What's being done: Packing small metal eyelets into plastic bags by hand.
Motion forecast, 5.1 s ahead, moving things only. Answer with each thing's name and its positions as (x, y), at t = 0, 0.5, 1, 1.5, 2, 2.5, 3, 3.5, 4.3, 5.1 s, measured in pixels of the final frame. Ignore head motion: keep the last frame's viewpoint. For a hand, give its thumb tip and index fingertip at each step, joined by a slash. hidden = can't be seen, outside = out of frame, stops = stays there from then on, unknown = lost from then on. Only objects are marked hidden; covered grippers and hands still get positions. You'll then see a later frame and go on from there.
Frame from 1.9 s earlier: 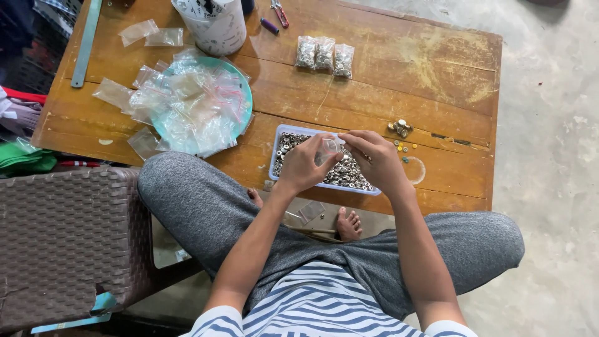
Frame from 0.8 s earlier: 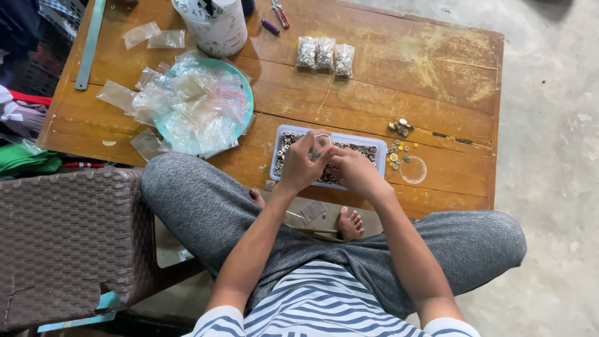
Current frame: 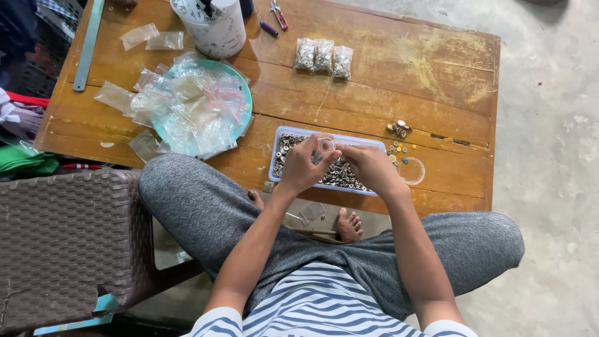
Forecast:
left hand: (341, 154)/(333, 141) (345, 158)/(336, 145) (345, 159)/(336, 152) (336, 150)/(330, 146) (339, 151)/(332, 147) (339, 152)/(331, 150) (346, 158)/(338, 152) (347, 164)/(339, 153) (347, 162)/(334, 146) (347, 163)/(340, 144)
right hand: (345, 157)/(336, 153) (346, 144)/(340, 124) (339, 148)/(329, 132) (338, 169)/(335, 162) (345, 161)/(340, 156) (354, 154)/(351, 154) (349, 145)/(352, 146) (342, 154)/(341, 145) (345, 169)/(341, 160) (348, 163)/(347, 158)

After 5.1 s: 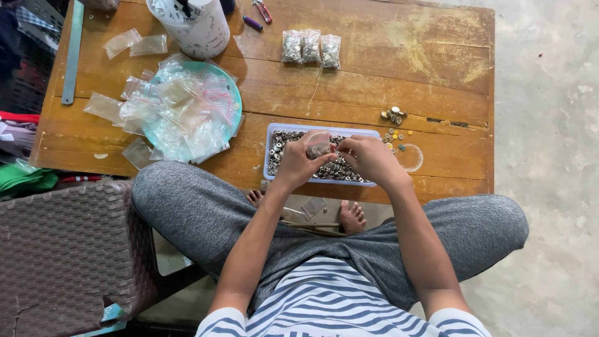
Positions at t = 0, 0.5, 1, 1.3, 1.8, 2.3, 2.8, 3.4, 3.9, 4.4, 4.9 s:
left hand: (339, 157)/(331, 138) (339, 155)/(330, 135) (341, 157)/(334, 146) (333, 147)/(327, 143) (333, 148)/(326, 142) (334, 150)/(326, 145) (341, 158)/(331, 150) (340, 157)/(335, 151) (334, 148)/(327, 144) (337, 149)/(331, 144) (339, 155)/(333, 146)
right hand: (343, 156)/(341, 152) (341, 141)/(339, 136) (336, 143)/(331, 141) (339, 153)/(340, 147) (339, 159)/(338, 153) (338, 142)/(338, 137) (335, 147)/(329, 142) (338, 144)/(331, 139) (338, 168)/(337, 164) (344, 153)/(340, 148) (335, 142)/(331, 138)

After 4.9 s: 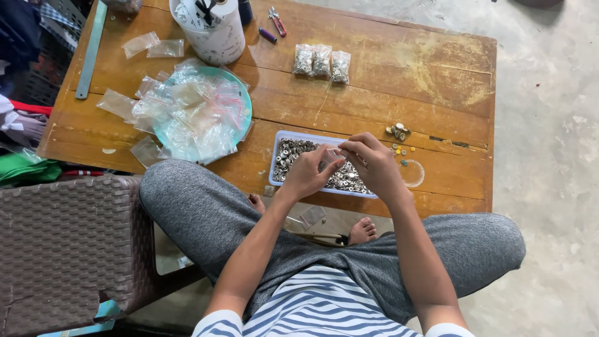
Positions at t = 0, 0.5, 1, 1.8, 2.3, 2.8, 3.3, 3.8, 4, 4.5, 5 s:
small clear plastic bag: (330, 158) (331, 157) (329, 155) (327, 147) (332, 159) (330, 157) (326, 155) (326, 155) (326, 155) (327, 155) (331, 159)
left hand: (346, 164)/(340, 156) (346, 166)/(340, 156) (341, 162)/(336, 150) (340, 161)/(331, 144) (348, 169)/(341, 152) (346, 164)/(338, 162) (343, 159)/(333, 157) (343, 158)/(332, 158) (343, 158)/(333, 157) (343, 160)/(334, 156) (347, 166)/(341, 157)
right hand: (343, 151)/(339, 147) (346, 151)/(340, 149) (355, 144)/(352, 139) (353, 160)/(350, 155) (345, 153)/(341, 148) (347, 148)/(344, 149) (333, 176)/(339, 167) (348, 166)/(341, 162) (349, 164)/(340, 156) (347, 157)/(349, 152) (344, 154)/(348, 150)

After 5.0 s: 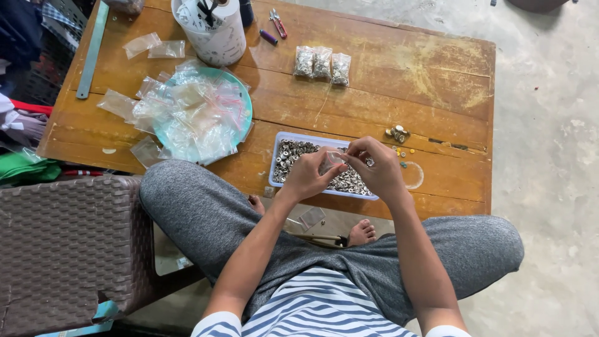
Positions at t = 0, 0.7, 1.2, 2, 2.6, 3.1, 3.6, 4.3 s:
small clear plastic bag: (331, 161) (330, 159) (321, 144) (331, 152) (335, 160) (336, 165) (337, 165) (335, 161)
left hand: (348, 169)/(341, 159) (347, 165)/(337, 162) (337, 156)/(331, 134) (345, 165)/(336, 148) (349, 168)/(343, 157) (350, 173)/(340, 165) (350, 175)/(345, 164) (345, 167)/(341, 164)
right hand: (344, 157)/(348, 153) (343, 170)/(342, 154) (343, 173)/(339, 166) (353, 161)/(347, 156) (354, 149)/(352, 142) (351, 158)/(345, 156) (351, 158)/(346, 151) (355, 151)/(352, 146)

